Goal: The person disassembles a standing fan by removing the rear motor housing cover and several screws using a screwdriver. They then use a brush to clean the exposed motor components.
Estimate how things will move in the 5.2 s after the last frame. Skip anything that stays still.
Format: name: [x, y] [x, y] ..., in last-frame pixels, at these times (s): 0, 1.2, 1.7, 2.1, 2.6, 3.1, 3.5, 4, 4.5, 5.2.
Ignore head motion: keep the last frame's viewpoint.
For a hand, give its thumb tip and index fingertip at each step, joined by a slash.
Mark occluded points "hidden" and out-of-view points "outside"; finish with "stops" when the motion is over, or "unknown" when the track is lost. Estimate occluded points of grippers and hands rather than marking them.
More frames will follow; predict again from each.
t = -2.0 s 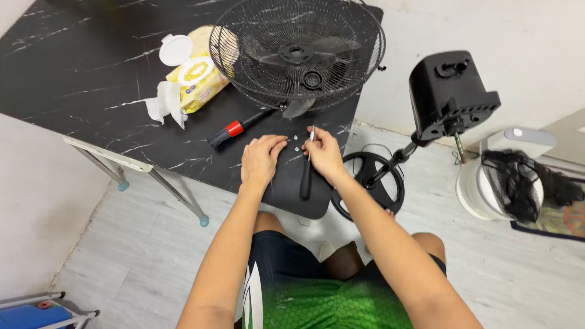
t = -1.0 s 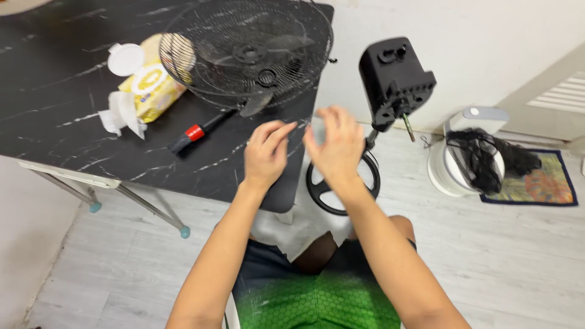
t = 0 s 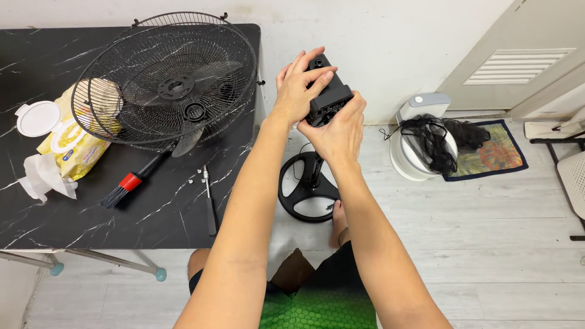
left hand: [329, 76]/[334, 72] [328, 73]/[332, 72] [339, 83]/[336, 74] [326, 71]/[324, 68] [298, 113]/[307, 117] [337, 71]/[282, 57] [330, 74]/[289, 61] [324, 74]/[296, 63] [325, 72]/[294, 63] [327, 80]/[288, 54]
right hand: [300, 122]/[351, 93] [308, 141]/[363, 93] [361, 109]/[349, 113] [360, 109]/[350, 115] [311, 141]/[349, 110] [306, 133]/[345, 112] [306, 133]/[340, 112] [305, 135]/[344, 117] [309, 135]/[342, 117] [325, 136]/[351, 117]

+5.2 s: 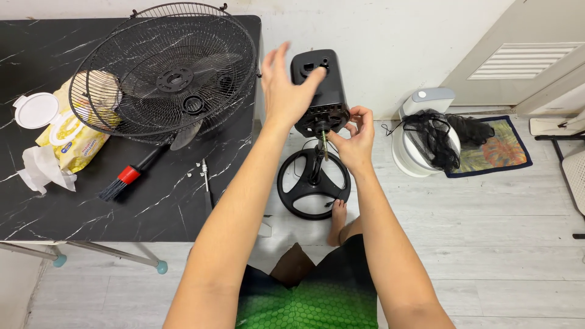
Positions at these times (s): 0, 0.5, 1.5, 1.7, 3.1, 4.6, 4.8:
left hand: [325, 72]/[286, 46] [336, 99]/[316, 50] [334, 93]/[304, 56] [332, 92]/[302, 57] [334, 90]/[301, 59] [299, 58]/[284, 60] [303, 96]/[280, 89]
right hand: [323, 130]/[349, 110] [326, 137]/[341, 114] [324, 145]/[335, 125] [314, 143]/[332, 126] [324, 143]/[318, 141] [330, 133]/[343, 119] [330, 129]/[343, 115]

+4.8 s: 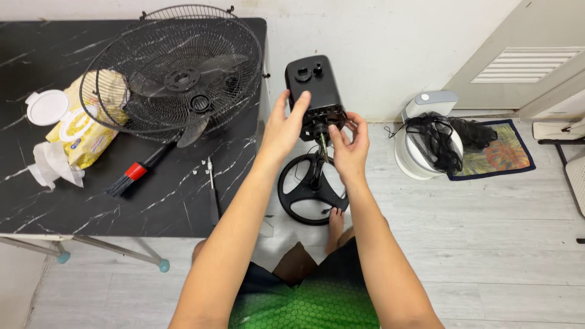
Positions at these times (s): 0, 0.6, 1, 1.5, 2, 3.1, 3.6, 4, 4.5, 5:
black standing fan motor head: [314, 96] [344, 96] [350, 102] [341, 103] [341, 104] [344, 117] [341, 115] [342, 115] [333, 111] [339, 111]
left hand: [306, 95]/[284, 89] [350, 117]/[330, 87] [341, 100]/[328, 67] [324, 91]/[315, 49] [321, 143]/[291, 94] [328, 100]/[325, 74] [327, 94]/[318, 73] [326, 148]/[308, 135] [328, 156]/[305, 123] [332, 154]/[315, 105]
right hand: [332, 128]/[346, 115] [338, 137]/[357, 132] [331, 149]/[333, 136] [349, 88]/[370, 65] [354, 94]/[370, 79] [360, 107]/[369, 90] [354, 106]/[368, 89] [356, 106]/[367, 90] [347, 110]/[337, 77] [336, 154]/[330, 86]

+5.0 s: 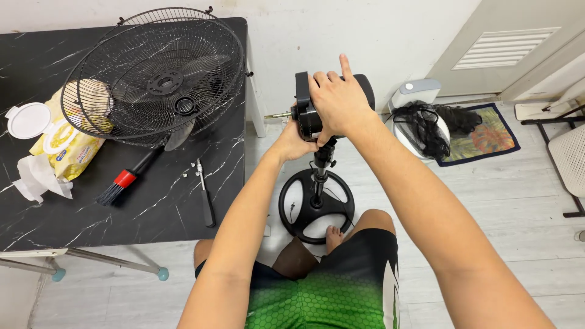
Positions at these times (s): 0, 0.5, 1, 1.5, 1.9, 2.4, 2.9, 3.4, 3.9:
left hand: [325, 148]/[306, 100] [316, 151]/[302, 112] [316, 120]/[308, 104] [318, 117]/[310, 99] [320, 127]/[310, 93] [325, 130]/[307, 96] [326, 128]/[308, 93] [322, 130]/[302, 94] [295, 132]/[308, 127]
right hand: [329, 147]/[319, 80] [329, 144]/[318, 85] [313, 141]/[324, 89] [317, 140]/[322, 81] [315, 143]/[321, 84] [315, 141]/[321, 81] [313, 141]/[321, 82] [314, 139]/[317, 83] [310, 137]/[322, 80]

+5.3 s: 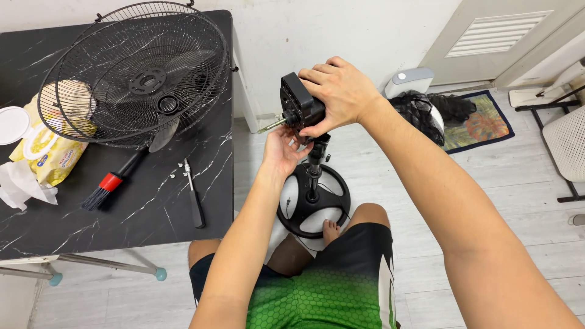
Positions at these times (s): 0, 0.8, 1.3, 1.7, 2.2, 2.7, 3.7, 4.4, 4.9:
black standing fan motor head: [315, 99] [320, 103] [322, 106] [323, 106] [315, 103] [311, 100] [327, 108] stops
left hand: [285, 126]/[295, 123] [290, 132]/[302, 136] [290, 134]/[299, 146] [292, 133]/[303, 145] [290, 142]/[305, 139] [290, 144]/[306, 135] [333, 126]/[311, 75] [333, 127]/[304, 86] [331, 129]/[302, 85]
right hand: [304, 136]/[304, 82] [300, 119]/[330, 73] [349, 106]/[339, 110] [329, 107]/[325, 114] [330, 93]/[317, 104] [329, 93]/[316, 105] [333, 85]/[339, 81] [336, 84]/[330, 73] [325, 95]/[331, 81]

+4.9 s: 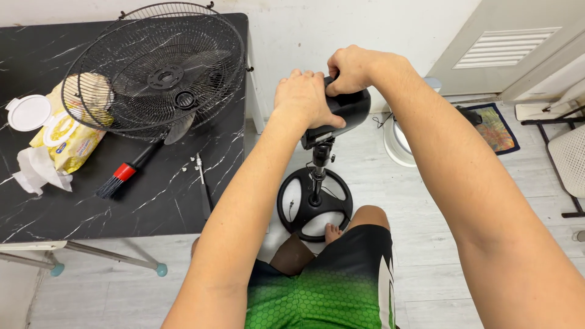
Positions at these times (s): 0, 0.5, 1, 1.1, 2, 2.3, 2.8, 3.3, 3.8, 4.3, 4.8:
black standing fan motor head: [335, 110] [334, 105] [326, 98] [326, 98] [326, 98] [326, 98] [326, 98] [327, 96] [329, 111] stops
small round black control knob: [335, 79] [336, 59] [260, 94] [239, 102] [177, 175] stops
left hand: [342, 129]/[315, 85] [353, 114]/[321, 49] [277, 102]/[264, 76] [252, 114]/[239, 85] [167, 175]/[164, 155] [162, 177]/[156, 154] [238, 116]/[228, 85] [353, 99]/[342, 68] [342, 102]/[342, 82] [360, 116]/[336, 90] [362, 117]/[340, 90]
right hand: [336, 96]/[342, 83] [337, 54]/[328, 51] [268, 91]/[265, 85] [248, 108]/[246, 95] [179, 179]/[171, 168] [182, 182]/[171, 166] [252, 107]/[246, 90] [349, 84]/[359, 79] [335, 89]/[341, 86] [339, 88]/[342, 90] [341, 86]/[352, 93]

